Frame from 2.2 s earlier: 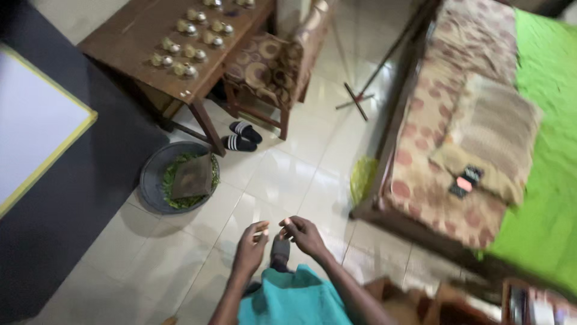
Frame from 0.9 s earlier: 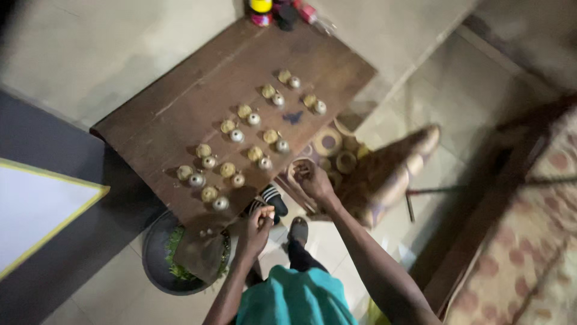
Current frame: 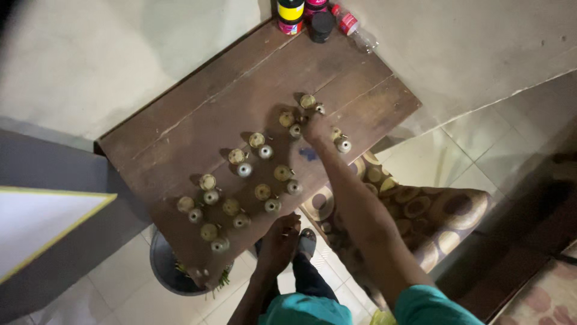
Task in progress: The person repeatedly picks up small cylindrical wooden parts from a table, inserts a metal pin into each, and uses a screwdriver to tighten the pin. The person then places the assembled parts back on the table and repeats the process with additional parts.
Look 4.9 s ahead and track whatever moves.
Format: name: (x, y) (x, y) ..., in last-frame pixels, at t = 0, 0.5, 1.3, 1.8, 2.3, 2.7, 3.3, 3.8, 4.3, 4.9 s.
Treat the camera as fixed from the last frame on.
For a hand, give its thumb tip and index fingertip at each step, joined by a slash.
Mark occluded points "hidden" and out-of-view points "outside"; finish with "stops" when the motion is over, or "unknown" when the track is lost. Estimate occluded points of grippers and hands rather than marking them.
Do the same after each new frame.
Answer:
cream round foot cap: (286, 118) (286, 118) (286, 118) (298, 117) (296, 167) (360, 284) outside outside outside outside
silver metal cup-shaped foot body: (295, 131) (295, 131) (295, 131) (311, 132) (322, 139) (389, 289) outside outside outside outside
left hand: (298, 228)/(297, 220) (286, 225)/(288, 216) (289, 131)/(292, 115) (284, 131)/(289, 118) (285, 174)/(286, 164) (331, 253)/(348, 234) outside outside outside outside
right hand: (302, 119)/(309, 116) (308, 122)/(313, 113) (315, 134)/(318, 131) (310, 143)/(312, 126) (313, 145)/(325, 135) (390, 264)/(374, 245) outside outside outside outside

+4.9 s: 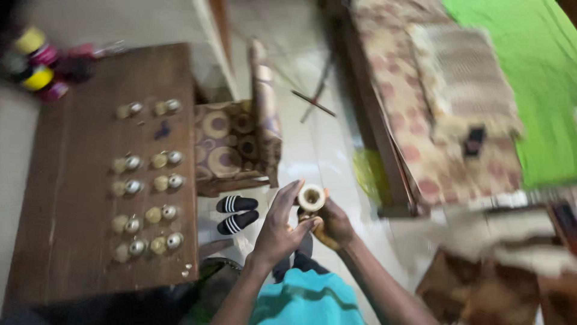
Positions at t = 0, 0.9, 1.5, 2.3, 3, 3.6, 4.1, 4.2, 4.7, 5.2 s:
cream round foot cap: (311, 197) (168, 165) (155, 146) (266, 188) outside outside outside outside outside outside
silver metal cup-shaped foot body: (308, 212) hidden hidden hidden hidden hidden hidden hidden outside hidden
small metal screw: (163, 113) (163, 113) (205, 138) (288, 185) outside outside outside outside outside outside
left hand: (316, 220)/(302, 178) (179, 164)/(162, 160) (164, 146)/(150, 141) (269, 202)/(269, 182) outside outside outside outside outside outside
right hand: (326, 190)/(303, 192) (172, 134)/(170, 134) (167, 118)/(166, 111) (285, 185)/(290, 189) outside outside outside outside outside outside

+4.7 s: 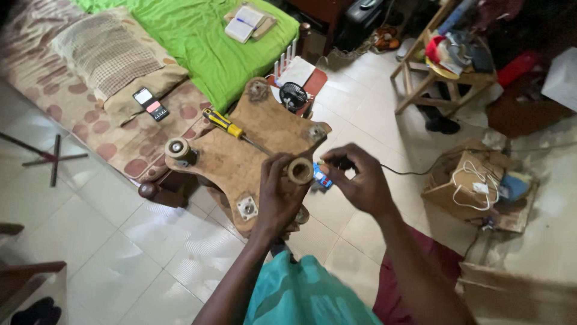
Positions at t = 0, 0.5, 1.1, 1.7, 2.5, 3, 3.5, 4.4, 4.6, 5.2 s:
cream round foot cap: (300, 171) (267, 119) (249, 90) (253, 89) (254, 90) (254, 91) (253, 91) (255, 95) stops
small metal screw: (321, 163) (268, 107) (251, 78) hidden hidden hidden hidden hidden hidden hidden
left hand: (310, 182)/(294, 156) (277, 128)/(257, 109) (263, 95)/(242, 83) (263, 92)/(245, 79) (264, 97)/(244, 81) (264, 98)/(244, 81) (262, 97)/(244, 80) (262, 109)/(244, 84) stops
right hand: (323, 171)/(326, 160) (276, 113)/(268, 104) (257, 85)/(249, 79) (260, 91)/(251, 86) (270, 84)/(256, 90) (258, 88)/(259, 89) (260, 92)/(251, 88) (263, 87)/(258, 84) (256, 93)/(248, 91) (261, 96)/(246, 87)

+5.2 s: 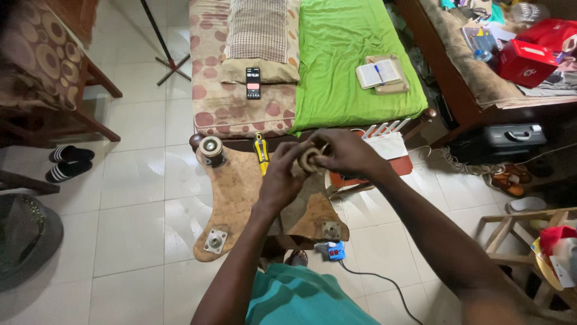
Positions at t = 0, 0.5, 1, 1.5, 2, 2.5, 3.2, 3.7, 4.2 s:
cream round foot cap: (310, 160) (334, 161) (320, 165) (309, 163) (278, 163) (254, 166) (293, 152) (321, 139) (320, 138)
silver metal cup-shaped foot body: hidden (328, 162) (311, 166) (300, 165) (276, 174) (250, 177) hidden hidden (321, 150)
yellow and black screwdriver: (262, 158) (262, 158) (262, 158) (262, 158) (262, 158) (280, 162) (364, 145) (390, 138) (394, 116)
left hand: (306, 171)/(310, 144) (311, 168)/(310, 151) (301, 173)/(306, 164) (288, 169)/(293, 167) (280, 182)/(268, 156) (262, 178)/(247, 155) (299, 165)/(290, 142) (326, 149)/(322, 130) (327, 151)/(320, 130)
right hand: (315, 161)/(310, 144) (325, 160)/(320, 148) (320, 162)/(319, 150) (311, 161)/(305, 149) (285, 158)/(277, 148) (272, 147)/(287, 135) (383, 131)/(371, 134) (417, 132)/(408, 130) (410, 111)/(428, 98)

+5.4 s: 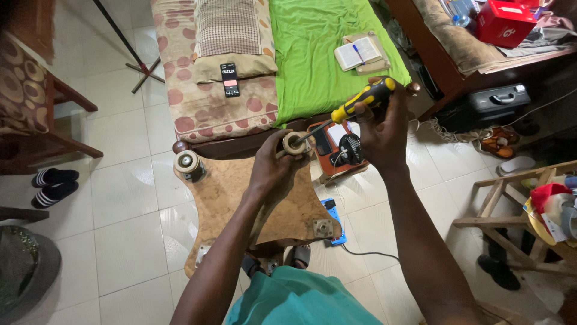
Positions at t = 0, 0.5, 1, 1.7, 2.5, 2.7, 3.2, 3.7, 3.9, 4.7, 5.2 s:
cream round foot cap: (295, 143) (292, 138) (298, 130) (296, 131) (297, 139) (297, 141) hidden hidden hidden hidden hidden
silver metal cup-shaped foot body: (297, 153) (294, 150) (298, 142) (296, 142) (297, 150) (296, 150) hidden hidden hidden hidden hidden
yellow and black screwdriver: (346, 110) (318, 103) (300, 84) (305, 85) (302, 98) (304, 93) (306, 99) (305, 103) (311, 104) (310, 95) (311, 96)
left hand: (307, 157)/(295, 135) (301, 152)/(295, 130) (297, 140)/(297, 120) (294, 144)/(299, 128) (296, 140)/(293, 110) (308, 116)/(298, 89) (309, 114)/(306, 88) (310, 122)/(306, 93) (311, 122)/(302, 95) (310, 113)/(303, 90) (311, 113)/(309, 94)
right hand: (354, 104)/(373, 80) (311, 101)/(330, 73) (285, 75)/(306, 47) (292, 77)/(316, 53) (298, 89)/(299, 60) (302, 83)/(313, 69) (305, 95)/(307, 75) (299, 104)/(308, 84) (298, 97)/(330, 85) (318, 79)/(309, 61) (311, 86)/(321, 71)

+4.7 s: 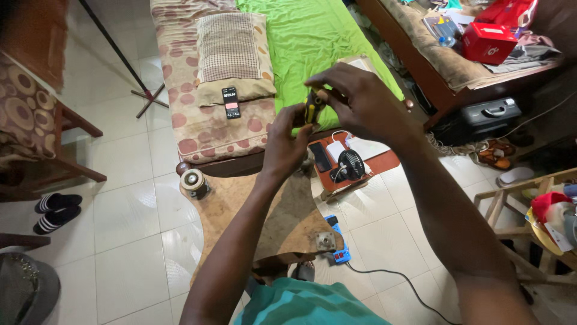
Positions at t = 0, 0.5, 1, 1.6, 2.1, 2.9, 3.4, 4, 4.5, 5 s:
yellow and black screwdriver: (312, 110) (312, 111) (315, 112) (312, 114) (315, 120) (320, 139) (320, 124) (310, 126) (296, 122) (310, 114)
left hand: (312, 127)/(305, 106) (314, 127)/(311, 109) (322, 128)/(312, 107) (312, 132)/(312, 115) (322, 149)/(307, 119) (315, 165)/(313, 148) (313, 155)/(313, 148) (307, 157)/(309, 156) (320, 166)/(316, 157) (310, 155)/(314, 150)
right hand: (318, 95)/(310, 80) (312, 102)/(321, 88) (312, 104)/(322, 88) (308, 105)/(303, 94) (303, 104)/(324, 94) (324, 131)/(344, 125) (328, 127)/(322, 111) (305, 127)/(303, 119) (283, 119)/(289, 128) (313, 96)/(301, 100)

